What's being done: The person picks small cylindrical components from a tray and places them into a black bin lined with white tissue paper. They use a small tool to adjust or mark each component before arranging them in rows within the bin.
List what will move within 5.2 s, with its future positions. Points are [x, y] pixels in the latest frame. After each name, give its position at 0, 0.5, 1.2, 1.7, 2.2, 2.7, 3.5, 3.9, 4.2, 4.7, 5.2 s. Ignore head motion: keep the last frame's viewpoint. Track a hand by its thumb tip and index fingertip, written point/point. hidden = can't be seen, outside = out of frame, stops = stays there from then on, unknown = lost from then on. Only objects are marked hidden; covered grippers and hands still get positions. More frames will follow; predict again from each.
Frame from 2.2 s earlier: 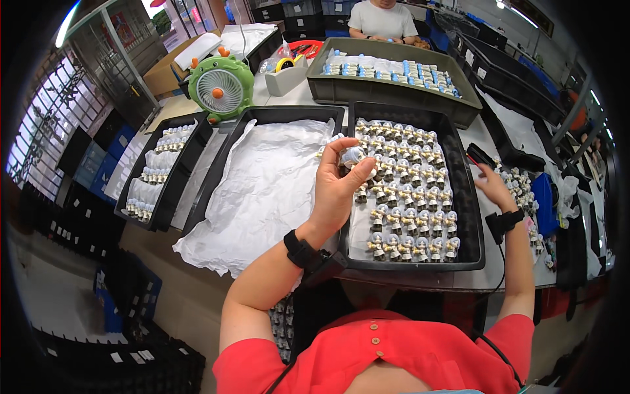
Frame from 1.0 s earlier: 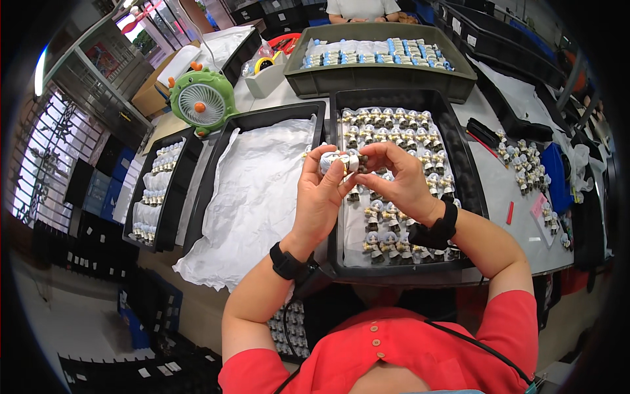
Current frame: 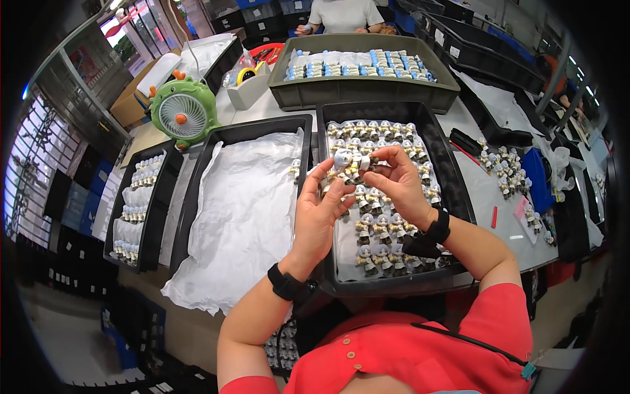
white-haired figurine: [351, 160] [354, 166] [348, 164] [341, 168] [340, 168] [339, 168] [415, 117] [582, 151] [580, 188] [568, 179] hidden
white-haired figurine: hidden hidden hidden hidden hidden hidden [340, 186] [325, 188] [319, 193] [323, 193] [326, 188]
left hand: [339, 180]/[333, 161] [346, 180]/[345, 161] [338, 173]/[350, 167] [330, 173]/[347, 160] [327, 173]/[344, 159] [334, 175]/[344, 163] [329, 181]/[335, 165] [317, 183]/[319, 166] [318, 187]/[317, 169] [325, 188]/[320, 171] [325, 186]/[320, 168]
right hand: [370, 176]/[374, 157] [361, 188]/[372, 171] [367, 182]/[368, 170] [374, 171]/[363, 172] [360, 195]/[360, 169] [363, 184]/[363, 159] [427, 141]/[435, 120] [577, 156]/[579, 157] [577, 191]/[579, 195] [567, 185]/[571, 185] [584, 180]/[584, 180]

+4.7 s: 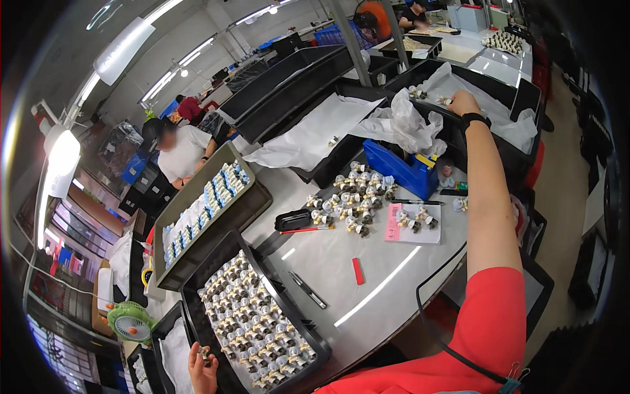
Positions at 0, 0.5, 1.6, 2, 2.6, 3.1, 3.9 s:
white-haired figurine: [206, 357] [208, 350] [198, 348] [224, 361] [185, 326] [209, 331] hidden
left hand: [199, 356]/[198, 342] [200, 354]/[198, 340] [199, 363]/[183, 341] [205, 369]/[210, 348] [185, 329]/[180, 326] [206, 334]/[201, 331] [182, 346]/[180, 333]
right hand: [449, 108]/[454, 101] [458, 81]/[458, 81] [197, 356]/[185, 345] [209, 353]/[207, 352] [217, 338]/[217, 336] [221, 335]/[221, 333] [256, 364]/[247, 348]

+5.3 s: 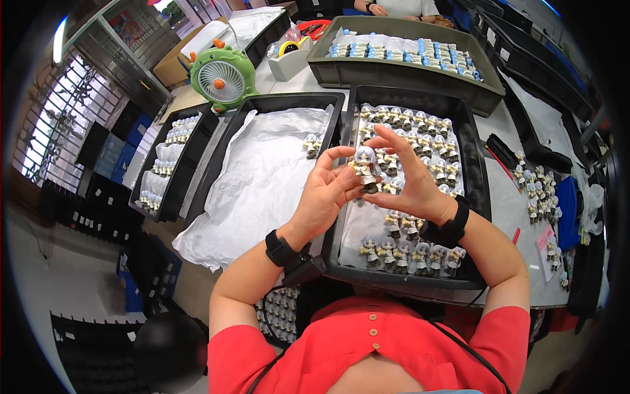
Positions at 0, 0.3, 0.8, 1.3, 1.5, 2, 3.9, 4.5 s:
white-haired figurine: [366, 168] [366, 169] [367, 170] [358, 186] [358, 184] [355, 180] [349, 167] [341, 153]
left hand: [350, 166]/[354, 150] [349, 166]/[352, 153] [367, 176]/[364, 155] [361, 196]/[363, 143] [357, 182]/[364, 146] [343, 159]/[366, 144] [336, 155]/[348, 150] [336, 152]/[334, 141]
right hand: [372, 195]/[377, 127] [370, 197]/[376, 127] [372, 191]/[361, 145] [361, 215]/[358, 157] [362, 218]/[356, 163] [362, 208]/[363, 150] [367, 192]/[373, 169] [368, 182]/[370, 173]

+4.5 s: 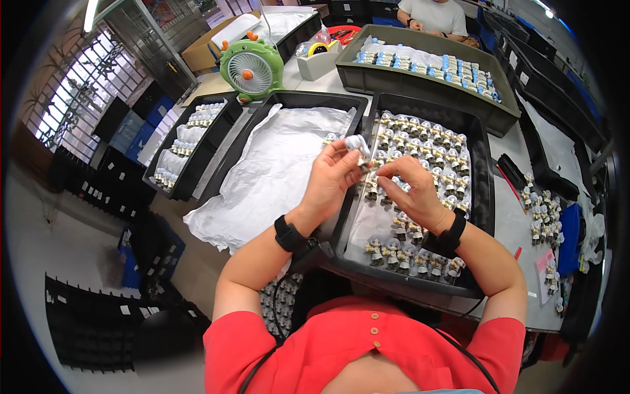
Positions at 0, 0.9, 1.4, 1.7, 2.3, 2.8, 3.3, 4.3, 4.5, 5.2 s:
white-haired figurine: [359, 152] [319, 118] [319, 141] stops
white-haired figurine: hidden [388, 190] [388, 190] [388, 190] [390, 188] [382, 159] [379, 167] [385, 176] [384, 173] [378, 172]
left hand: [354, 151]/[354, 141] [325, 118]/[314, 104] [323, 140]/[315, 133] [322, 139]/[316, 132] [385, 164]/[389, 147] [376, 166]/[375, 138] [372, 161]/[374, 145] [368, 164]/[376, 157] [370, 166]/[374, 156] [383, 180]/[376, 153]
right hand: [382, 182]/[384, 174] [393, 165]/[389, 167] [394, 166]/[393, 167] [393, 173]/[393, 170] [394, 201]/[390, 171] [387, 185]/[390, 139] [383, 196]/[392, 137] [385, 199]/[402, 133] [385, 197]/[400, 134] [377, 203]/[395, 135]

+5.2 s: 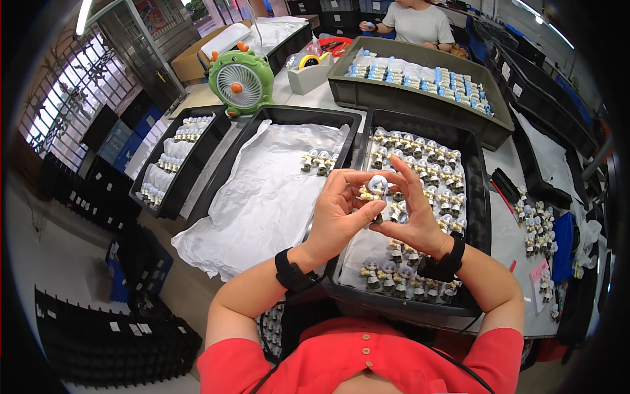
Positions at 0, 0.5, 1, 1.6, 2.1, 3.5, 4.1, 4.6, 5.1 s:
white-haired figurine: [375, 196] [379, 193] [384, 191] [381, 193] [377, 190] [291, 151] [296, 153] [303, 156] [303, 156]
left hand: [381, 205]/[373, 177] [372, 195]/[375, 174] [381, 205]/[385, 172] [368, 187]/[386, 176] [364, 180]/[381, 171] [296, 149]/[288, 142] [332, 141]/[331, 130] [353, 178]/[354, 158] [369, 195]/[373, 168]
right hand: [373, 228]/[394, 157] [380, 218]/[398, 163] [379, 215]/[389, 171] [376, 223]/[385, 169] [377, 219]/[385, 167] [385, 199]/[387, 193] [369, 231]/[371, 199] [368, 221]/[366, 183] [370, 227]/[377, 174]

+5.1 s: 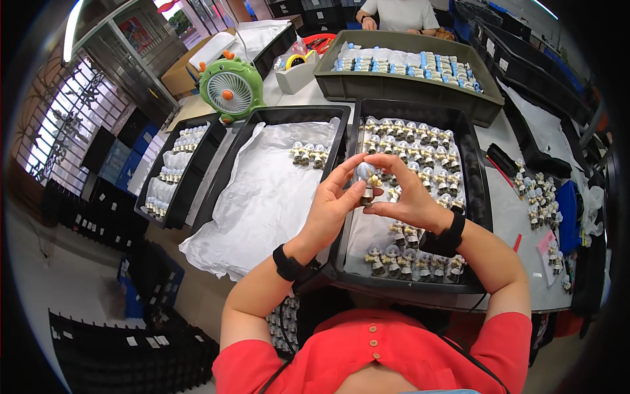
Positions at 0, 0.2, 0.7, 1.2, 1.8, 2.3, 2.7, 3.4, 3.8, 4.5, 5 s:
white-haired figurine: [366, 183] [365, 185] [366, 187] [363, 196] [362, 187] [364, 184] [363, 183] [369, 189] [367, 191] [366, 185] [360, 175]
left hand: [362, 181]/[364, 155] [359, 180]/[363, 157] [354, 175]/[366, 164] [350, 173]/[365, 173] [360, 178]/[365, 168] [352, 176]/[364, 162] [349, 173]/[359, 159] [364, 180]/[367, 169] [377, 198]/[372, 172] [347, 169]/[373, 167] [340, 167]/[357, 160]
right hand: [367, 213]/[369, 160] [368, 214]/[367, 162] [369, 212]/[367, 165] [369, 214]/[359, 174] [370, 209]/[364, 167] [366, 209]/[367, 162] [367, 210]/[367, 165] [367, 208]/[366, 161] [366, 207]/[367, 157] [364, 216]/[364, 161] [369, 203]/[374, 161]

